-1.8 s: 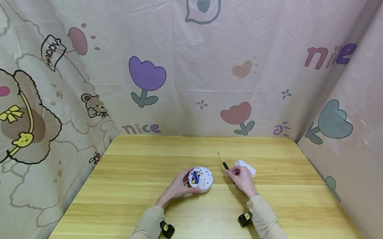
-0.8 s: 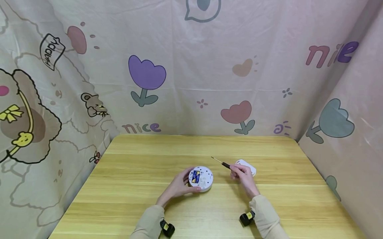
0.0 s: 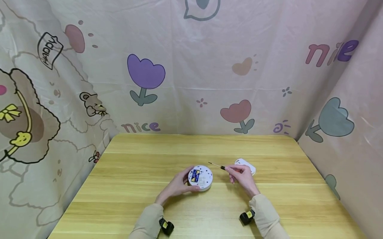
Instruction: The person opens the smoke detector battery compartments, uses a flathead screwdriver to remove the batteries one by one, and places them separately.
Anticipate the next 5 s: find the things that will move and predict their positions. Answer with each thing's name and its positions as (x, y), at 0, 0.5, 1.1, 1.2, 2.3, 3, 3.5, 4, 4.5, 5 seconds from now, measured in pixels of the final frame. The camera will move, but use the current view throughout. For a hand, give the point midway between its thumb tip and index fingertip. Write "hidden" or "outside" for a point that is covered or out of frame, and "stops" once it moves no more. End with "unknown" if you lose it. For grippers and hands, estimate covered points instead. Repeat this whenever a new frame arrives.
orange and black screwdriver: (226, 169) (226, 170) (227, 170) (227, 170) (225, 172) (223, 171) (221, 169) (218, 167) stops
right hand: (223, 170) (223, 172) (224, 172) (225, 173) (222, 174) (220, 174) (217, 172) (215, 171) stops

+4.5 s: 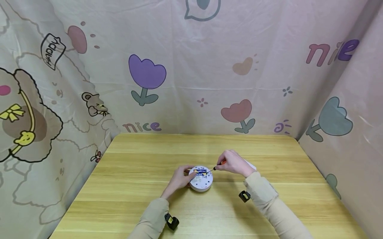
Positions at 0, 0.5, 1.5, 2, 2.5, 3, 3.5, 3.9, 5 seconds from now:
orange and black screwdriver: (217, 167) (217, 167) (221, 170) (220, 167) (217, 167) (220, 168) (222, 167) (224, 169) (225, 169)
right hand: (214, 170) (215, 170) (219, 172) (217, 170) (214, 170) (217, 170) (220, 170) (221, 172) (223, 171)

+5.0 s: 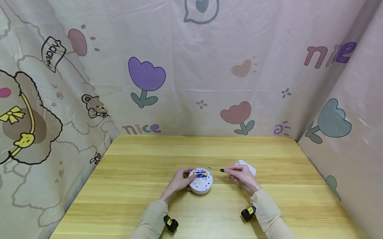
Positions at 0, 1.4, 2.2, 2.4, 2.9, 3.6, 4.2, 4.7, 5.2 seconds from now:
blue and gold battery: (201, 172) (201, 172) (203, 174) (204, 175) (205, 175) (207, 180) (206, 183) stops

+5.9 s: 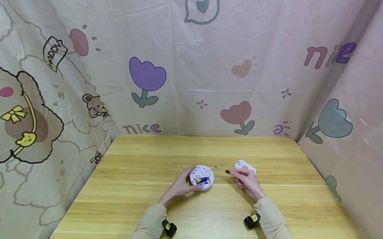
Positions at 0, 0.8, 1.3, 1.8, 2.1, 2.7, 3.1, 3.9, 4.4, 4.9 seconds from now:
orange and black screwdriver: (230, 172) (231, 173) (231, 174) (230, 174) (228, 175) (226, 175) (225, 175) (222, 176) (225, 176) (227, 178)
right hand: (228, 174) (229, 176) (229, 176) (228, 176) (226, 177) (224, 178) (222, 178) (219, 179) (222, 179) (225, 181)

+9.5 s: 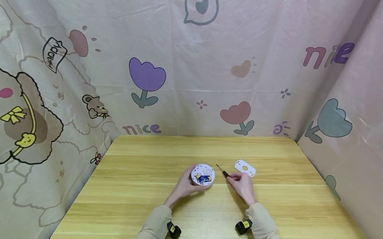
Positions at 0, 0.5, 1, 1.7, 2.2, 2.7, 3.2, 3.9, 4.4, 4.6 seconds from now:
right hand: (225, 180) (224, 182) (225, 182) (225, 182) (224, 179) (217, 178) (209, 181) (206, 184) stops

